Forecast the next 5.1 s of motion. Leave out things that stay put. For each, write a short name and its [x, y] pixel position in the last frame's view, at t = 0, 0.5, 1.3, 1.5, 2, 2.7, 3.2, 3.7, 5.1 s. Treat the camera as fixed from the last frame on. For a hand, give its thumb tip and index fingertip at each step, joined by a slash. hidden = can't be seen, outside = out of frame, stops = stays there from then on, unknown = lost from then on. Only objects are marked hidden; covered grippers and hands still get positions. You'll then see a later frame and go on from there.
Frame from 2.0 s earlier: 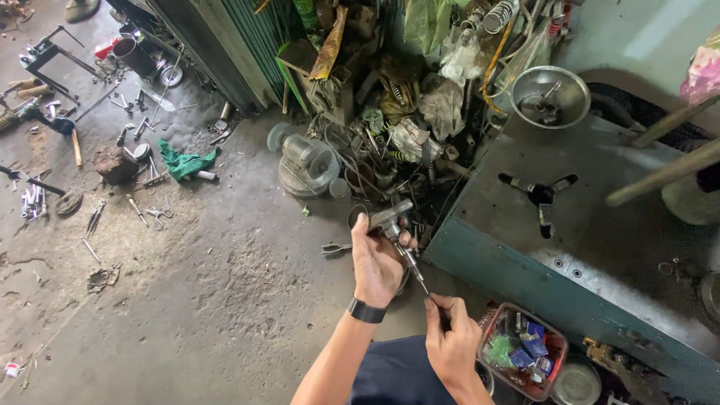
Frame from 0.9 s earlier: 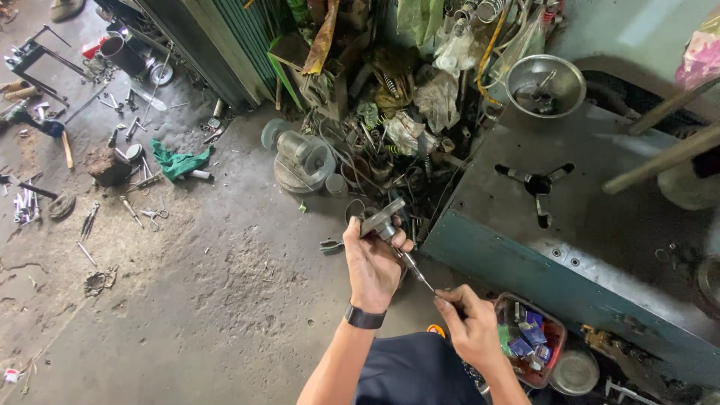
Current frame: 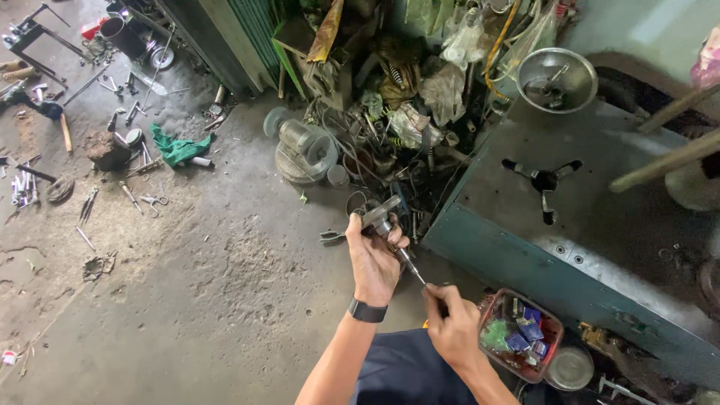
steel crankshaft half: [382, 223] [385, 223] [391, 228] [395, 226] [397, 227] [394, 226] [396, 229] [394, 227] [358, 225]
thin dark-handled screwdriver: [432, 294] [438, 297] [440, 298] [445, 298] [443, 296] [438, 296] [439, 302] [443, 295] [443, 310]
left hand: [351, 214]/[381, 213] [355, 219]/[384, 218] [361, 219]/[393, 219] [362, 218]/[398, 219] [364, 217]/[397, 215] [363, 218]/[392, 219] [366, 217]/[396, 217] [365, 215]/[393, 217] [326, 214]/[359, 212]
right hand: [428, 292]/[430, 292] [435, 300]/[438, 298] [440, 301]/[441, 298] [445, 300]/[447, 305] [443, 301]/[442, 299] [433, 300]/[433, 301] [436, 307]/[435, 305] [443, 302]/[442, 300] [451, 322]/[449, 315]

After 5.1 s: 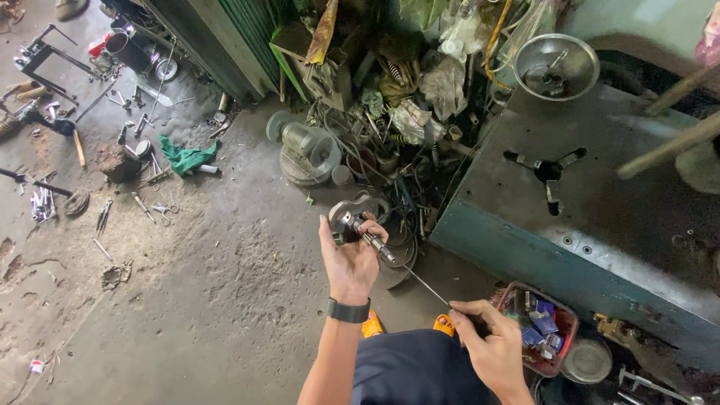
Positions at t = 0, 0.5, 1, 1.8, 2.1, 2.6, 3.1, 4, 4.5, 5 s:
steel crankshaft half: [354, 224] [356, 225] [366, 221] [390, 222] [397, 222] [396, 224] [394, 214] [389, 227] [360, 213] [384, 231]
thin dark-handled screwdriver: [447, 304] [440, 297] [433, 283] [443, 291] [458, 278] [475, 260] [469, 255] [438, 289] [457, 310] [465, 290]
left hand: [321, 216]/[354, 211] [321, 217]/[352, 211] [333, 219]/[366, 213] [364, 217]/[395, 211] [367, 220]/[405, 210] [370, 218]/[400, 212] [369, 208]/[398, 205] [357, 224]/[391, 219] [327, 213]/[359, 205] [368, 229]/[380, 211]
right hand: [456, 316]/[453, 308] [442, 307]/[442, 298] [434, 290]/[431, 281] [440, 288]/[441, 282] [460, 276]/[460, 279] [476, 263]/[477, 261] [473, 263]/[474, 263] [439, 289]/[439, 291] [460, 319]/[458, 310] [475, 300]/[474, 288]

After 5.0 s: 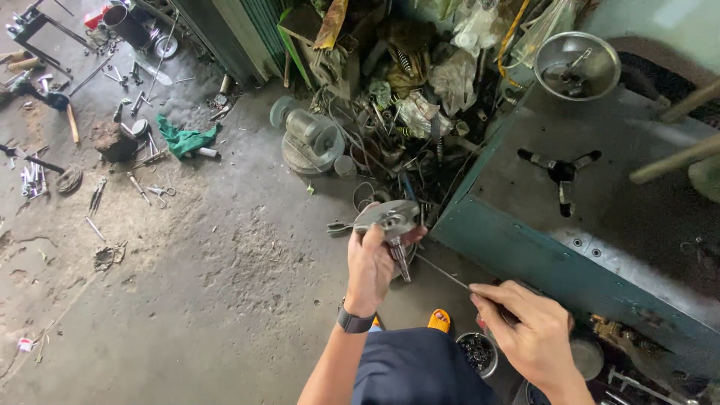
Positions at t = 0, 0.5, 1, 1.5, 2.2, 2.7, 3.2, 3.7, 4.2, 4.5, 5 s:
steel crankshaft half: [389, 225] [398, 231] [398, 231] [400, 231] [398, 231] [400, 230] [401, 230] [400, 230] [410, 228] [388, 212] [362, 203]
thin dark-handled screwdriver: [468, 288] [457, 283] [458, 282] [461, 282] [460, 280] [461, 279] [458, 277] [456, 271] [455, 279] [482, 281] [449, 302]
left hand: [373, 223]/[386, 205] [391, 232]/[388, 207] [390, 233]/[388, 207] [391, 231]/[389, 207] [391, 231]/[389, 207] [388, 229]/[390, 209] [400, 233]/[389, 207] [418, 246]/[387, 205] [431, 238]/[400, 202] [378, 204]/[380, 193] [325, 191]/[358, 190]
right hand: [478, 298]/[477, 287] [464, 297]/[463, 284] [464, 296]/[462, 284] [467, 294]/[466, 282] [466, 287]/[465, 277] [465, 286]/[464, 277] [462, 288]/[458, 274] [458, 284]/[456, 275] [464, 294]/[456, 277] [481, 294]/[481, 283] [455, 312]/[458, 301]

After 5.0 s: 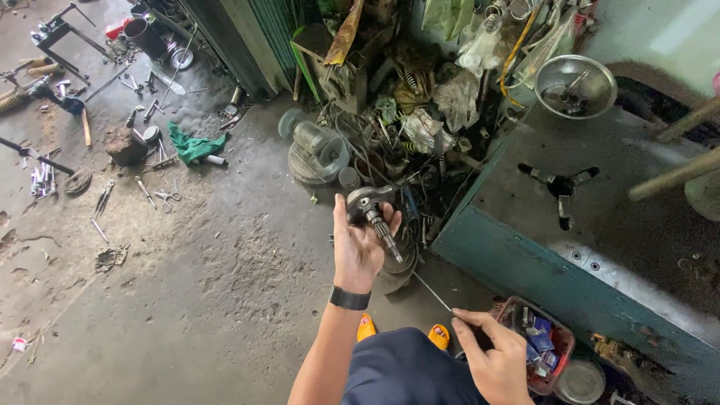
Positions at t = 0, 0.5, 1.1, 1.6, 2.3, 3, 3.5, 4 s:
steel crankshaft half: [371, 211] [375, 213] [395, 225] [402, 228] [381, 211] [407, 222] [409, 226] [398, 225]
thin dark-handled screwdriver: [453, 313] [445, 306] [443, 293] [439, 291] [463, 291] [438, 300] [438, 305] [465, 285]
left hand: [336, 197]/[368, 199] [340, 201]/[372, 201] [361, 219]/[397, 216] [374, 225]/[407, 215] [348, 203]/[385, 193] [379, 211]/[404, 200] [383, 215]/[406, 201] [369, 211]/[390, 207]
right hand: [459, 323]/[462, 313] [448, 316]/[447, 306] [439, 294]/[436, 291] [436, 291]/[431, 291] [464, 302]/[460, 299] [432, 287]/[430, 287] [433, 289]/[430, 290] [472, 291]/[469, 286]

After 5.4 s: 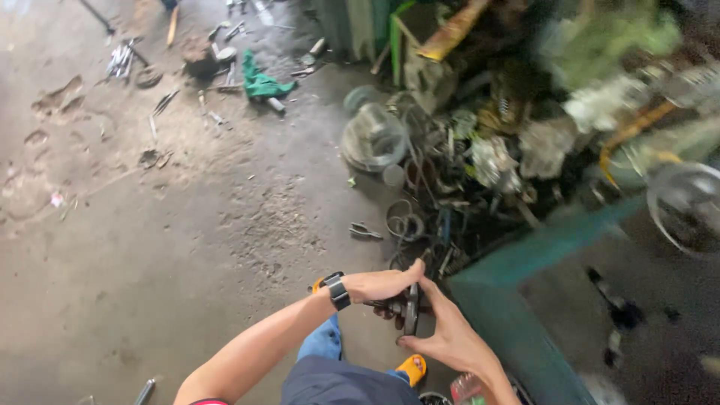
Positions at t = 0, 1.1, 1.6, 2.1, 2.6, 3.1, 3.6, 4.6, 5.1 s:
steel crankshaft half: [405, 306] [257, 82] [236, 58] [220, 41] [242, 11] [247, 15] [249, 17] outside outside
left hand: [418, 261]/[413, 310] [246, 75]/[258, 76] unknown
right hand: [402, 343]/[415, 272] [249, 81]/[270, 60] outside outside outside outside outside/[261, 4] outside outside

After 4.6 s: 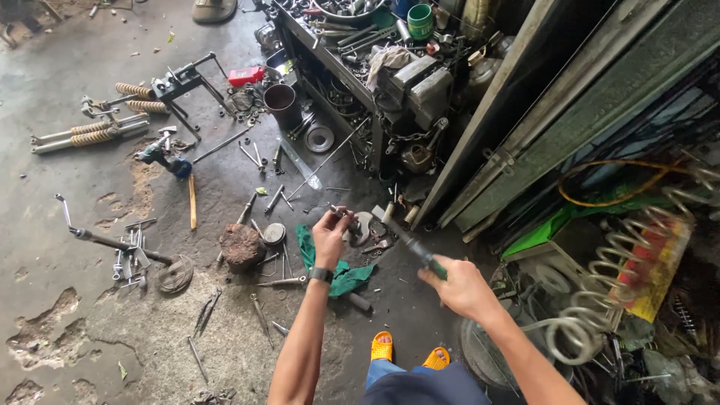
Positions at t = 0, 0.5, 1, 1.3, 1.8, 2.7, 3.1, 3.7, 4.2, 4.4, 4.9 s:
steel crankshaft half: [353, 225] [393, 250] [378, 245] [373, 253] [374, 255] [379, 260] [380, 260] [380, 259] [369, 250] [369, 251] [389, 260]
green air blow gun with coiled hose: [419, 250] [426, 230] [419, 239] [403, 270] [397, 271] [404, 265] [405, 268] [404, 268] [416, 272] [411, 268] [417, 245]
left hand: [347, 217]/[346, 209] [374, 234]/[381, 220] [371, 232]/[369, 224] [367, 239]/[367, 234] [370, 243]/[369, 238] [377, 249]/[375, 242] [378, 249]/[377, 242] [376, 249]/[376, 242] [368, 245]/[365, 231] [367, 246]/[365, 232] [382, 250]/[375, 245]
right hand: [420, 272]/[427, 271] [423, 238]/[397, 241] [413, 257]/[422, 249] [403, 287]/[413, 282] [400, 288]/[409, 289] [409, 285]/[426, 284] [411, 285]/[428, 285] [411, 287]/[427, 289] [414, 291]/[437, 301] [409, 286]/[431, 295] [405, 256]/[395, 266]

